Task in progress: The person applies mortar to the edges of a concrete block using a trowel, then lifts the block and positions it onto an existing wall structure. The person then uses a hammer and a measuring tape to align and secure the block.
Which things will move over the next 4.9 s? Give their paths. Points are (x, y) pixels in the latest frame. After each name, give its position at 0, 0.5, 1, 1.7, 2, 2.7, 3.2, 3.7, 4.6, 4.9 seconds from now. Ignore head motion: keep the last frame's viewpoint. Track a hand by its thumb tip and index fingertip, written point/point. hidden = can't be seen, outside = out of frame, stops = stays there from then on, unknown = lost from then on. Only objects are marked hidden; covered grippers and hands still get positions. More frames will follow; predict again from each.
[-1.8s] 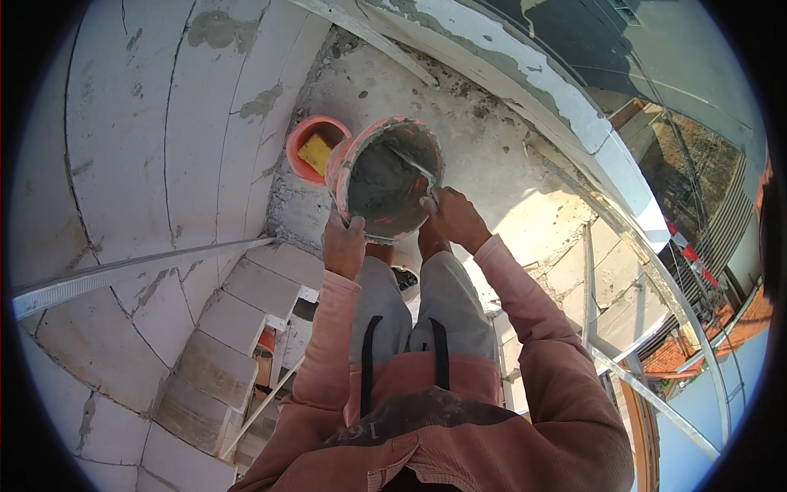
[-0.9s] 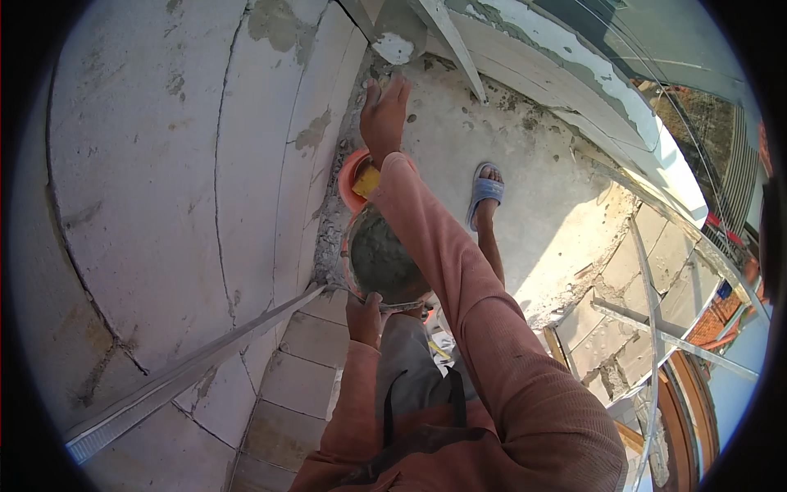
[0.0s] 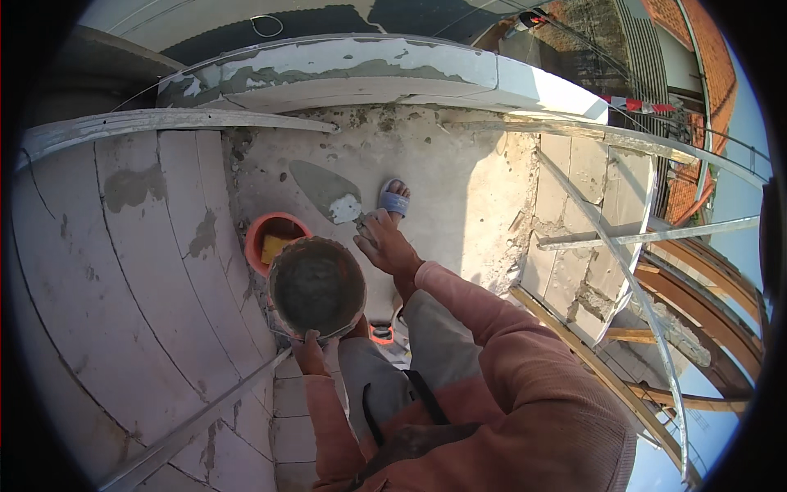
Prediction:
orange mortar bucket: (316, 288) (387, 187) (455, 166) (444, 184) stops
wooden-handled trowel: (338, 203) (432, 215) (454, 184) (442, 205) (442, 205) hidden hidden hidden hidden hidden
white tool bucket: (416, 313) (416, 313) (416, 313) (416, 313) (416, 313) (416, 313) (422, 309) (428, 367) (421, 398) (418, 399)
left hand: (314, 326)/(302, 316) (356, 217)/(345, 209) (415, 169)/(412, 167) (366, 171)/(360, 173) (330, 189)/(329, 181) (488, 237)/(481, 228) (560, 270)/(556, 259) (547, 297)/(543, 289) (523, 363)/(522, 356) (516, 393)/(522, 386)
right hand: (358, 237)/(362, 216) (447, 236)/(442, 239) (468, 197)/(458, 194) (398, 332)/(387, 327) (394, 356)/(382, 347) (402, 357)/(393, 350) (427, 325)/(420, 325) (437, 381)/(425, 379) (427, 407)/(420, 408) (447, 421)/(436, 412)

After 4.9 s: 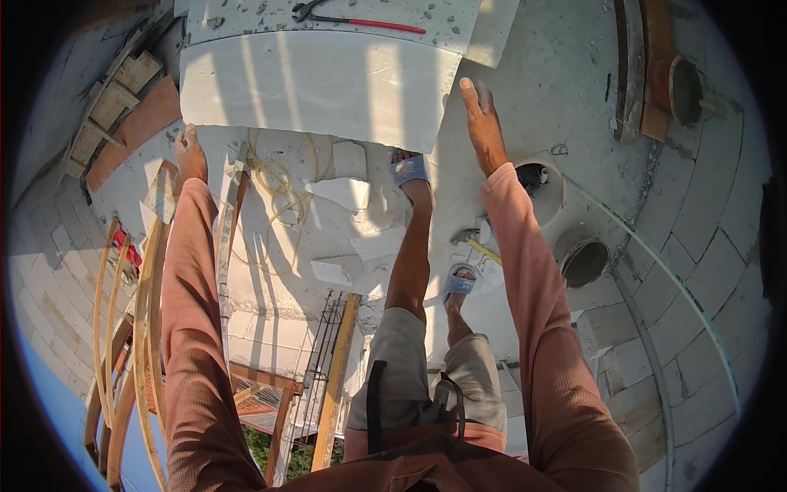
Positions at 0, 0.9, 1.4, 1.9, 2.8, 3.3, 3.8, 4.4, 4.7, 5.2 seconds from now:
large white concrete block: (315, 89) (325, 111) (336, 122) (357, 122) stops
yellow-handled claw hammer: (482, 248) (482, 248) (482, 248) (469, 242) (457, 266) (489, 239) (466, 199) (476, 219) (500, 232) (497, 228)
small metal nail: hidden hidden hidden hidden (494, 168) (462, 144) (456, 148) (463, 155) stops
left hand: (177, 128)/(171, 134) (192, 64)/(180, 69) (309, 124)/(288, 114) (511, 192)/(522, 185) (488, 161)/(482, 148) (455, 137)/(447, 129) (454, 139)/(446, 129) (447, 121)/(444, 90) (315, 159)/(291, 128) (297, 205)/(278, 175)
right hand: (459, 82)/(470, 83) (462, 122)/(460, 116) (450, 237)/(447, 234) (472, 239)/(473, 236) (456, 281)/(453, 277) (494, 251)/(485, 244) (481, 215)/(471, 212) (483, 228)/(471, 226) (506, 235)/(492, 232) (507, 233)/(496, 236)

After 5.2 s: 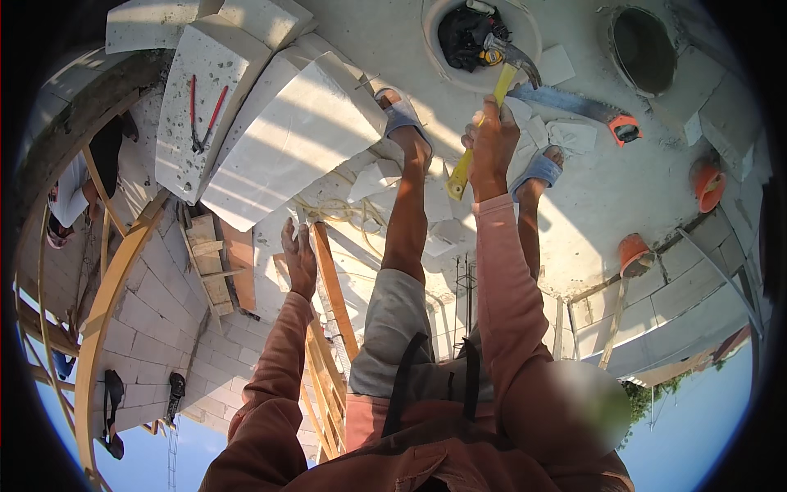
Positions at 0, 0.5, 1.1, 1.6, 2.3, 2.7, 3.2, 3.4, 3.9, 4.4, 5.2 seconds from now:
large white concrete block: (293, 139) (293, 139) (310, 142) (312, 145) (363, 137) (334, 133) (323, 137) (315, 139) (375, 172) (592, 279) (630, 329)
yellow-handled claw hammer: (499, 95) (479, 94) (483, 77) (483, 77) (483, 77) (483, 77) (483, 77) (483, 77) (483, 77) hidden hidden
left hand: (307, 224)/(293, 213) (292, 234)/(287, 228) (202, 191)/(215, 186) (202, 187)/(212, 190) (268, 192)/(277, 203) (262, 212)/(282, 208) (274, 242)/(295, 237) (276, 257)/(300, 249) (279, 339)/(311, 333) unknown
right hand: (489, 94)/(483, 108) (464, 100)/(460, 111) (391, 147)/(419, 128) (371, 125)/(370, 119) (369, 74)/(441, 91) (311, 56)/(413, 67) (264, 182)/(343, 168) (274, 184)/(352, 154) (332, 174)/(459, 117) (568, 397)/(682, 389) (604, 438)/(647, 417)

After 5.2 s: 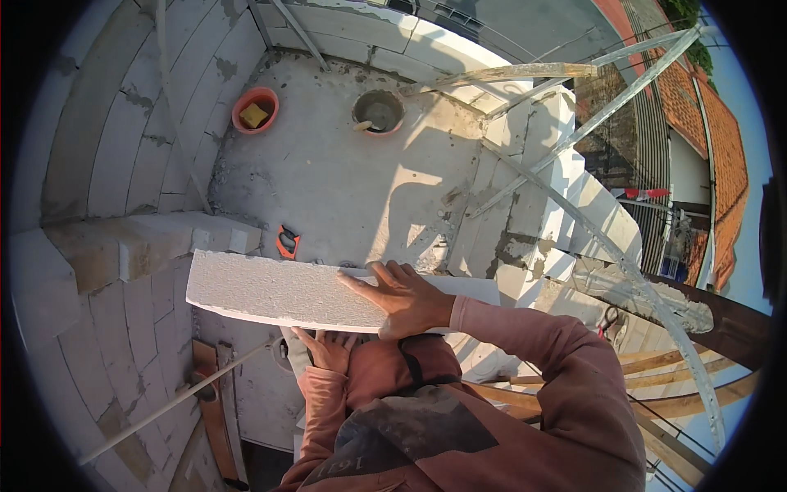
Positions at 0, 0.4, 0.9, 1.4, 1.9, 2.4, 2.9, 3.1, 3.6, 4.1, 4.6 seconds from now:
large white concrete block: (338, 293) (326, 139) outside outside outside outside outside outside outside outside outside
left hand: (293, 329)/(327, 313) (296, 203)/(337, 207) (365, 65)/(388, 87) outside/(428, 5) outside (338, 5)/(356, 3) (319, 15)/(333, 9) (314, 17)/(326, 11) (306, 12)/(316, 11) (301, 15)/(310, 13) (299, 12)/(304, 15)
right hand: (386, 332)/(344, 276) (385, 215)/(390, 139) (450, 73)/(464, 31) outside outside outside outside outside outside outside outside

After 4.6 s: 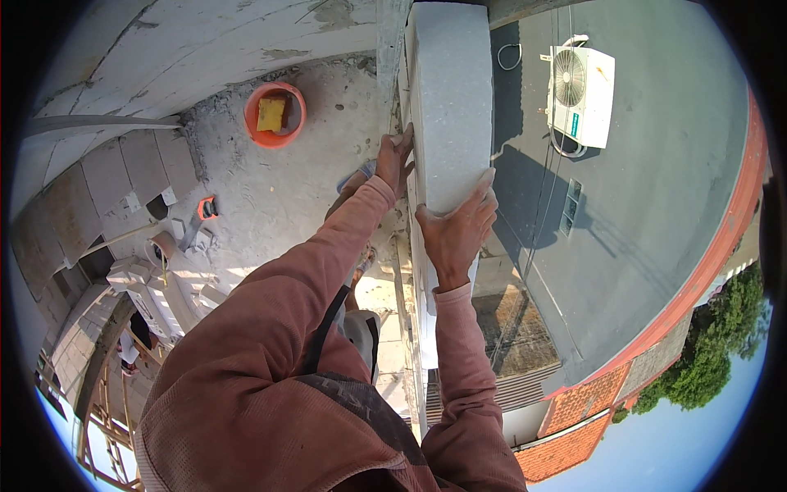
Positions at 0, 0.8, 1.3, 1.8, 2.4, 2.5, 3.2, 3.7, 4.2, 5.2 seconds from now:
large white concrete block: (450, 117) (444, 107) (442, 99) (438, 98) (448, 184) (453, 189) (447, 215) (445, 203) stops
left hand: (396, 133)/(414, 124) (404, 119)/(417, 112) (403, 113)/(420, 111) (403, 112)/(421, 111) (393, 140)/(405, 142) (397, 159)/(407, 166) (416, 189)/(431, 198) (347, 204)/(348, 200) (268, 234)/(257, 219) (247, 268)/(279, 253)
right hand: (427, 204)/(494, 169) (420, 184)/(492, 151) (420, 178)/(489, 146) (417, 176)/(488, 145) (506, 215)/(502, 204) (494, 233)/(490, 221) (474, 246)/(468, 237) (457, 293)/(473, 282) (255, 307)/(249, 303) (192, 235)/(192, 228)

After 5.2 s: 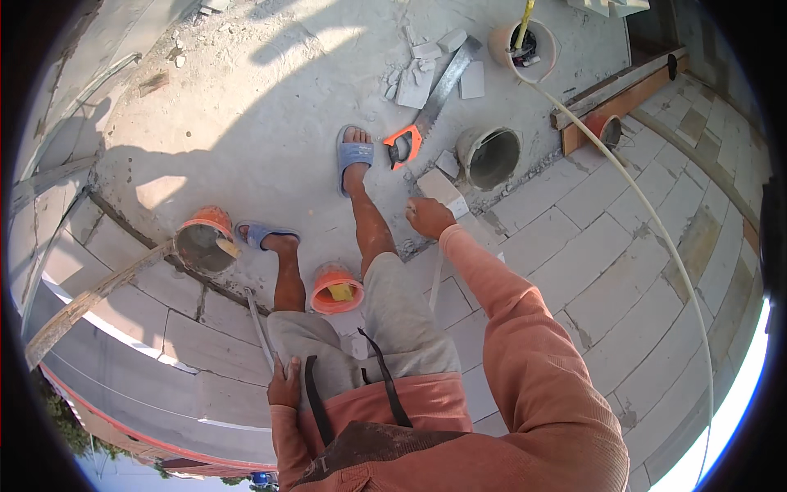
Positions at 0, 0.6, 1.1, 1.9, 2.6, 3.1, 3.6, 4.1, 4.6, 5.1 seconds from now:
large white concrete block: (234, 401) (234, 401) (234, 401) (234, 401) (234, 401) (268, 395) (257, 389) (251, 390) (210, 388) (205, 381)
yellow-handled claw hammer: (525, 22) (525, 22) (547, 73) (272, 408) (233, 490) (269, 479) (285, 451) (279, 446) (210, 464) (203, 429)
left hand: (296, 357)/(275, 350) (268, 360)/(269, 363) (282, 367)/(284, 369) (297, 411)/(304, 387) (274, 419)/(271, 395) (265, 409)/(273, 387) (260, 404)/(265, 390) (255, 407)/(263, 385) (241, 406)/(249, 387) (248, 396)/(246, 385)
right hand: (410, 204)/(413, 202) (525, 6)/outside (562, 88)/(572, 89) (341, 322)/(362, 310) (226, 475)/(218, 464) (262, 472)/(256, 467) (271, 436)/(266, 429) (267, 436)/(259, 427) (213, 467)/(205, 454) (196, 423)/(185, 411)

